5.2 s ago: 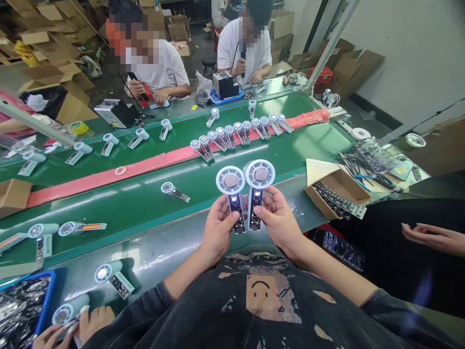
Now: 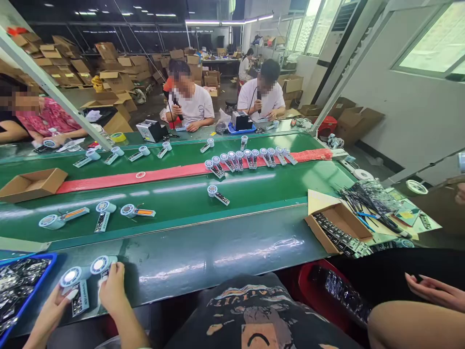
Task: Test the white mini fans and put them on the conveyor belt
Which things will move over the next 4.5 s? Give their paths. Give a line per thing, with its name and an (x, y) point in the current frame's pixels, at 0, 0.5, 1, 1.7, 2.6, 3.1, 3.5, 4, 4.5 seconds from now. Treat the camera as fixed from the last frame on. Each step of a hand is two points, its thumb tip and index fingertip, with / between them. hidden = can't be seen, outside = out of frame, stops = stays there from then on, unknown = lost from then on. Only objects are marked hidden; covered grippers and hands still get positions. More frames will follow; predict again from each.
white mini fan: hidden hidden (148, 230) (199, 213) (208, 239) (211, 248) (196, 239) (177, 256) (186, 235)
white mini fan: hidden hidden (324, 187) (233, 185) (195, 166) (199, 168) stops
white mini fan: (217, 195) (217, 195) (217, 195) (217, 195) (217, 195) (217, 195) (217, 195) (217, 195) (234, 185)

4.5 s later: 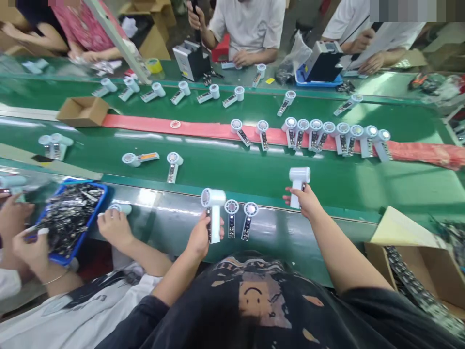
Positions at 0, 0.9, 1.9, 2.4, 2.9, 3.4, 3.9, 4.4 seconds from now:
white mini fan: (214, 211) (241, 200) (270, 223) (262, 240) (247, 224) (241, 212) (257, 213) (244, 207)
white mini fan: (298, 184) (308, 241) (406, 300) (395, 337) (308, 270) (282, 248) (304, 240) (336, 245)
left hand: (211, 217)/(214, 216) (243, 220)/(242, 197) (285, 252)/(267, 218) (282, 274)/(259, 230) (255, 252)/(246, 218) (242, 238)/(241, 208) (258, 239)/(259, 210) (248, 220)/(241, 205)
right hand: (285, 189)/(291, 185) (275, 229)/(284, 203) (318, 268)/(306, 222) (314, 288)/(299, 238) (279, 261)/(277, 221) (263, 252)/(270, 215) (282, 241)/(290, 221) (324, 239)/(324, 240)

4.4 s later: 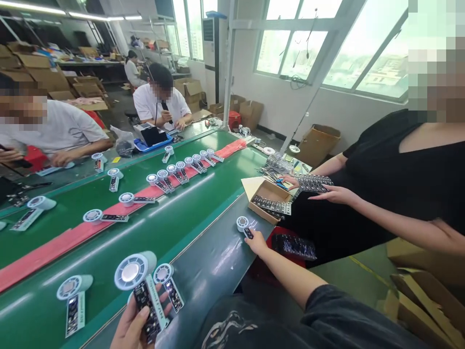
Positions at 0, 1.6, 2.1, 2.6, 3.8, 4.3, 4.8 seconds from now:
white mini fan: (143, 291) (217, 258) (214, 270) (226, 279) (186, 266) (193, 259) (198, 259)
white mini fan: (74, 301) (74, 301) (74, 301) (103, 276) (104, 328) (122, 325) (137, 328)
right hand: (240, 231)/(242, 230) (210, 263)/(212, 264) (212, 278)/(210, 276) (223, 299)/(221, 283) (191, 283)/(184, 274) (201, 270)/(192, 259) (200, 271)/(197, 258)

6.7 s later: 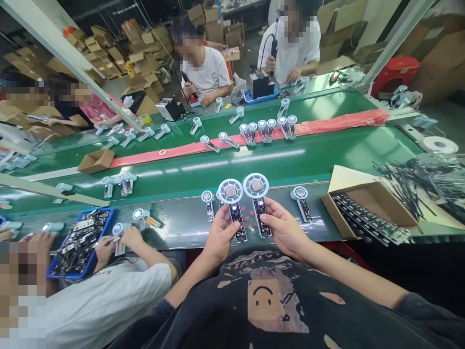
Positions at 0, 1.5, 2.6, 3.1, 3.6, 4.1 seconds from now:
white mini fan: (259, 201) (226, 205) (232, 199) (231, 200) (227, 198) (231, 196)
white mini fan: (233, 206) (206, 205) (212, 204) (212, 207) (209, 206) (212, 203)
left hand: (241, 221)/(232, 206) (204, 221)/(211, 208) (215, 217)/(216, 207) (216, 219)/(214, 210) (215, 217)/(211, 206) (217, 215)/(213, 204)
right hand: (257, 216)/(256, 198) (217, 222)/(227, 204) (228, 214)/(233, 199) (227, 214)/(232, 200) (224, 213)/(230, 198) (227, 211)/(232, 196)

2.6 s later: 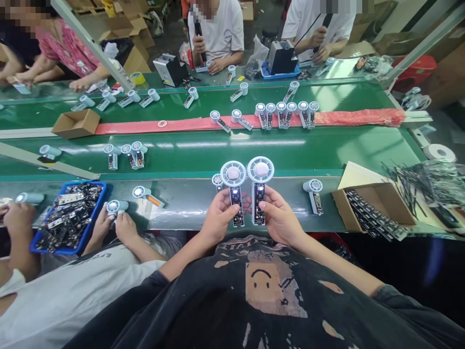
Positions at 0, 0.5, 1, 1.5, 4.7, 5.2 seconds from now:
white mini fan: (235, 189) (233, 192) (230, 191) (234, 188) hidden (114, 184)

